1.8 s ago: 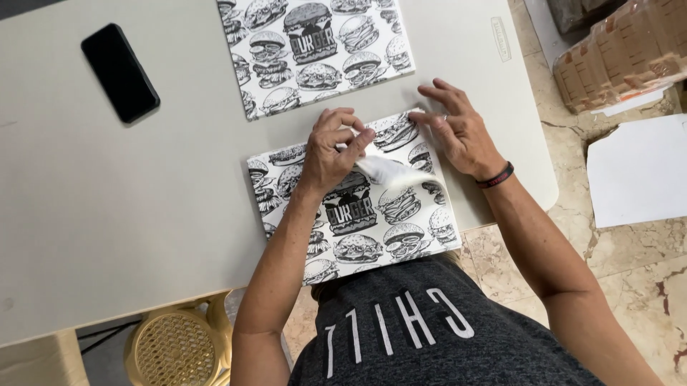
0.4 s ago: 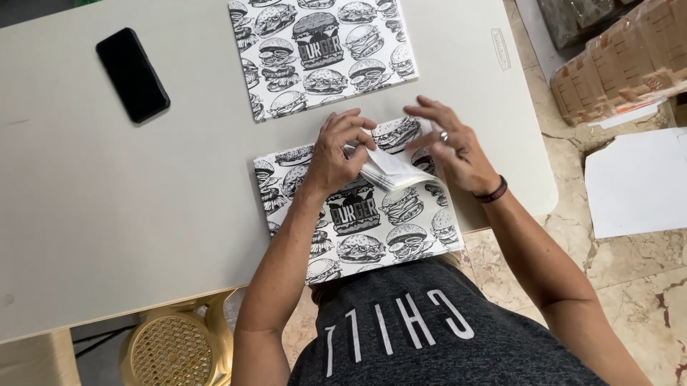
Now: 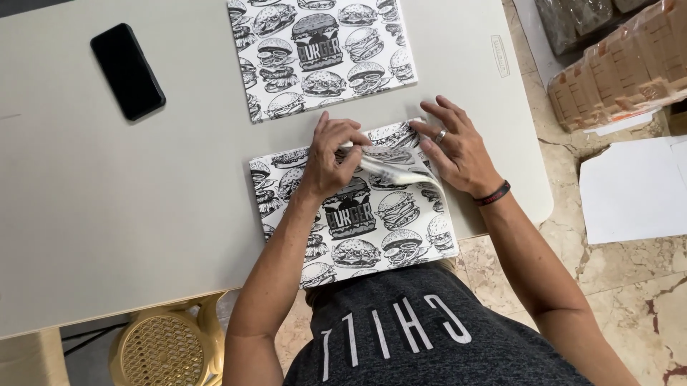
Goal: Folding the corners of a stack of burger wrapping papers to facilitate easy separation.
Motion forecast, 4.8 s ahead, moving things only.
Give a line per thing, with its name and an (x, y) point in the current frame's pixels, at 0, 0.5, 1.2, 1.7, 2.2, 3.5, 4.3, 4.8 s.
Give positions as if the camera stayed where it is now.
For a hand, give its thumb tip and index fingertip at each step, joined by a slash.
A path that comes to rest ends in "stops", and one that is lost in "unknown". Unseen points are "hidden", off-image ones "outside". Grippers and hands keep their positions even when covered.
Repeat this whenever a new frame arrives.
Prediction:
left hand: (361, 149)/(366, 150) (379, 147)/(364, 160) (379, 151)/(381, 135) (381, 154)/(388, 142) (365, 160)/(366, 160) (368, 159)/(381, 159) (365, 161)/(392, 151) (364, 158)/(387, 150)
right hand: (422, 143)/(411, 122) (424, 144)/(405, 130) (409, 141)/(415, 146) (407, 145)/(421, 151) (417, 135)/(418, 138) (418, 134)/(419, 139) (410, 140)/(415, 143) (415, 137)/(417, 142)

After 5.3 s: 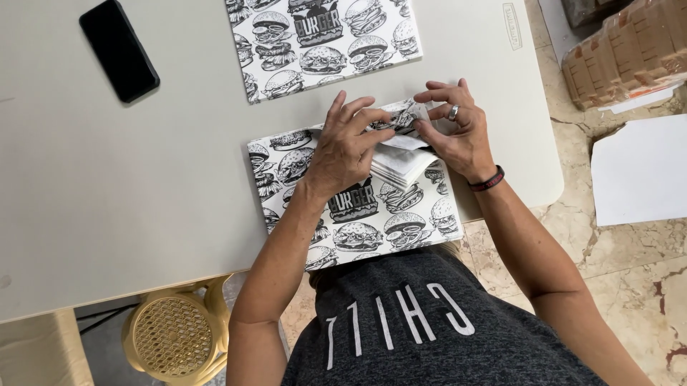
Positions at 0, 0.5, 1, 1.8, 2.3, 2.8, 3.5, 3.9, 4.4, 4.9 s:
left hand: (368, 137)/(394, 135) (363, 136)/(384, 139) (368, 136)/(392, 137) (372, 128)/(382, 92) (375, 134)/(384, 115) (377, 129)/(377, 118) (385, 123)/(377, 139) (384, 123)/(378, 116) (387, 122)/(370, 139) (386, 120)/(370, 136)
right hand: (413, 120)/(422, 124) (419, 117)/(421, 122) (418, 119)/(421, 123) (423, 135)/(420, 123) (445, 116)/(428, 94) (452, 114)/(423, 102) (438, 126)/(414, 109) (458, 116)/(427, 96) (467, 131)/(429, 91) (434, 144)/(413, 116)

